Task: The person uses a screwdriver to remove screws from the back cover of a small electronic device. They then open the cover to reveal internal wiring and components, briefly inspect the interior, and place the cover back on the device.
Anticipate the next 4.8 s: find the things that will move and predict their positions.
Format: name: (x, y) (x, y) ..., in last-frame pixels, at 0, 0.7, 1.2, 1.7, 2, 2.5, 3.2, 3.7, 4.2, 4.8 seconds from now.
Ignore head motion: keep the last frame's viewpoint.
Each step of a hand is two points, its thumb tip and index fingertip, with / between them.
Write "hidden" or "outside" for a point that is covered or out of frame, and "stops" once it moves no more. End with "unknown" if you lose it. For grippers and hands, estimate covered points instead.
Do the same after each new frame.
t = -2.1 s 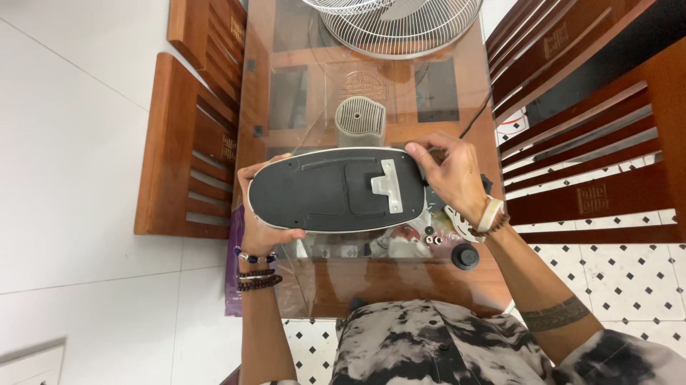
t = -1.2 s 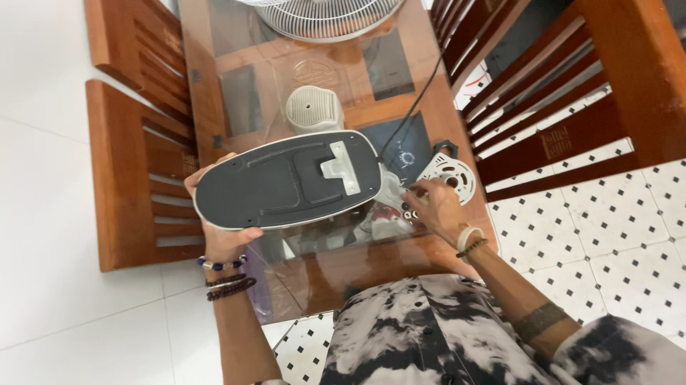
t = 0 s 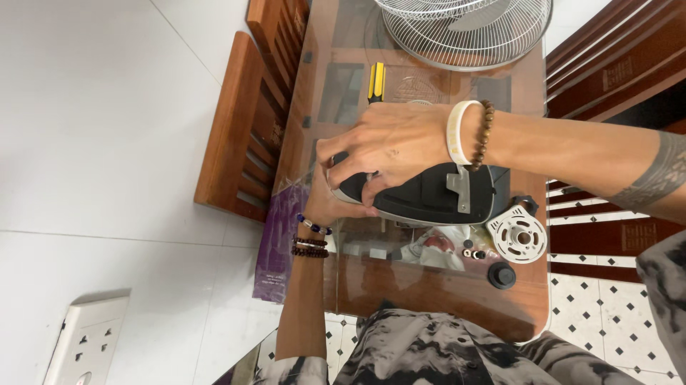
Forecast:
oval fan base with dark back cover: (418, 188) (416, 193) (406, 182) (406, 184) (404, 183) (405, 183) (404, 181) (403, 181) stops
yellow and black screwdriver: (375, 98) (380, 100) (436, 216) (495, 336) (522, 270) (544, 208) (538, 205) (540, 202) (537, 195) (533, 200)
right hand: (373, 204)/(343, 181) (378, 214)/(349, 177) (368, 130)/(353, 112) (478, 336)/(461, 331) (534, 285)/(509, 255) (547, 209)/(551, 196) (541, 207)/(541, 194) (539, 204)/(540, 194) (541, 199)/(543, 188) (539, 201)/(539, 195)

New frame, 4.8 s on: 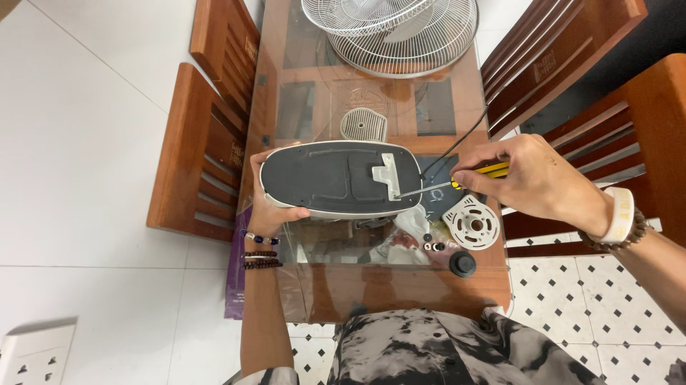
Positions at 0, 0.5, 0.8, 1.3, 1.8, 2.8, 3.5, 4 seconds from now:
yellow and black screwdriver: (458, 183) (454, 184) (435, 184) (420, 179) (421, 174) (421, 181) (441, 173) (438, 174)
right hand: (461, 183)/(463, 178) (460, 186)/(460, 176) (435, 180)/(489, 196) (447, 174)/(442, 159) (415, 168)/(448, 162) (454, 197)/(431, 193) (442, 170)/(462, 171) (448, 175)/(460, 169)

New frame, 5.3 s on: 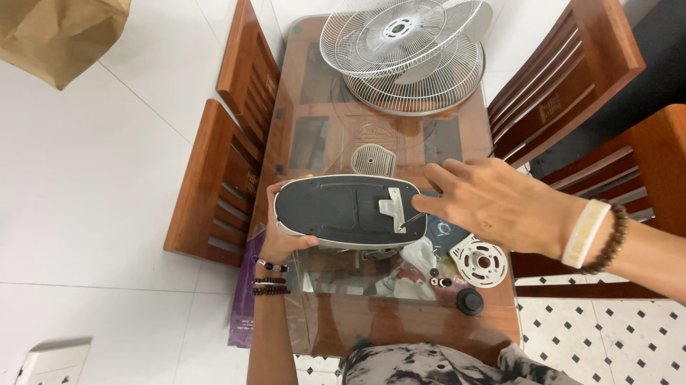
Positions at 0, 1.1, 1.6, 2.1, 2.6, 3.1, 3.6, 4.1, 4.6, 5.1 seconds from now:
yellow and black screwdriver: (424, 212) (449, 192) (441, 194) (444, 192) (458, 204) (455, 192) (468, 209) (473, 248) (516, 290) (480, 300)
left hand: (320, 241)/(293, 183) (321, 239)/(297, 182) (321, 240)/(297, 182) (323, 235)/(296, 180) (320, 236)/(295, 179) (320, 238)/(294, 181) (317, 235)/(294, 182) (297, 209)/(293, 201) stops
right hand: (453, 202)/(427, 190) (410, 226)/(399, 207) (415, 236)/(418, 230) (412, 232)/(406, 223) (414, 233)/(406, 226) (410, 232)/(397, 219) (411, 240)/(404, 230) (396, 236)/(403, 231) (438, 276)/(441, 271) (427, 289)/(429, 283)

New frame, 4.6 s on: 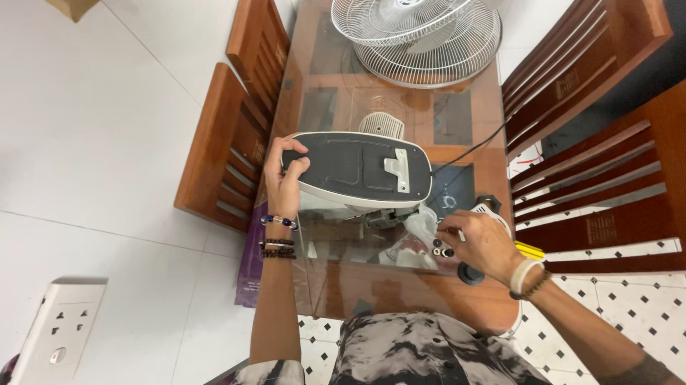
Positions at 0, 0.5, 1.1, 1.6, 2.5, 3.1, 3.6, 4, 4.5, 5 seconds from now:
yellow and black screwdriver: (519, 248) (482, 268) (451, 303) (497, 187) (453, 131) (453, 128) (436, 115) (422, 142) (433, 134) (429, 136)
right hand: (442, 235)/(445, 231) (429, 257)/(432, 252) (446, 259)/(441, 269) (506, 202)/(494, 175) (460, 126)/(462, 125) (460, 123)/(462, 120) (422, 126)/(466, 123) (432, 154)/(453, 131) (445, 145)/(474, 130) (432, 135)/(459, 147)

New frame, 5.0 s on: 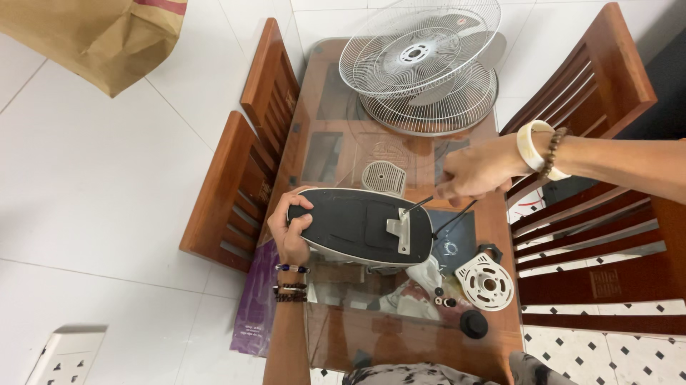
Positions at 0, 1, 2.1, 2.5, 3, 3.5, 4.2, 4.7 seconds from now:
yellow and black screwdriver: (435, 196) (431, 196) (423, 181) (432, 190) stops
right hand: (439, 195)/(465, 208) (435, 212)/(430, 194) (448, 202)/(423, 202) (427, 186)/(462, 185) (433, 192)/(474, 188) (433, 205)/(428, 198) (432, 203)/(410, 196) (435, 204)/(421, 188)

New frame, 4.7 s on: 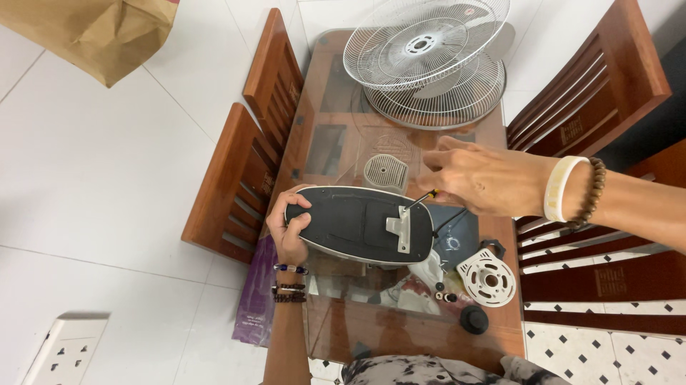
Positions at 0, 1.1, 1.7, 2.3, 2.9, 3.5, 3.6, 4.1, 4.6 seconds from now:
yellow and black screwdriver: (432, 194) (424, 182) (423, 178) (444, 177) (434, 178) (424, 197) (427, 204) (449, 188) (423, 191)
right hand: (436, 203)/(423, 186) (417, 203)/(426, 176) (408, 203)/(416, 177) (439, 185)/(446, 172) (437, 194)/(435, 167) (443, 192)/(426, 198) (435, 210)/(425, 205) (453, 198)/(470, 191) (410, 211)/(420, 207)

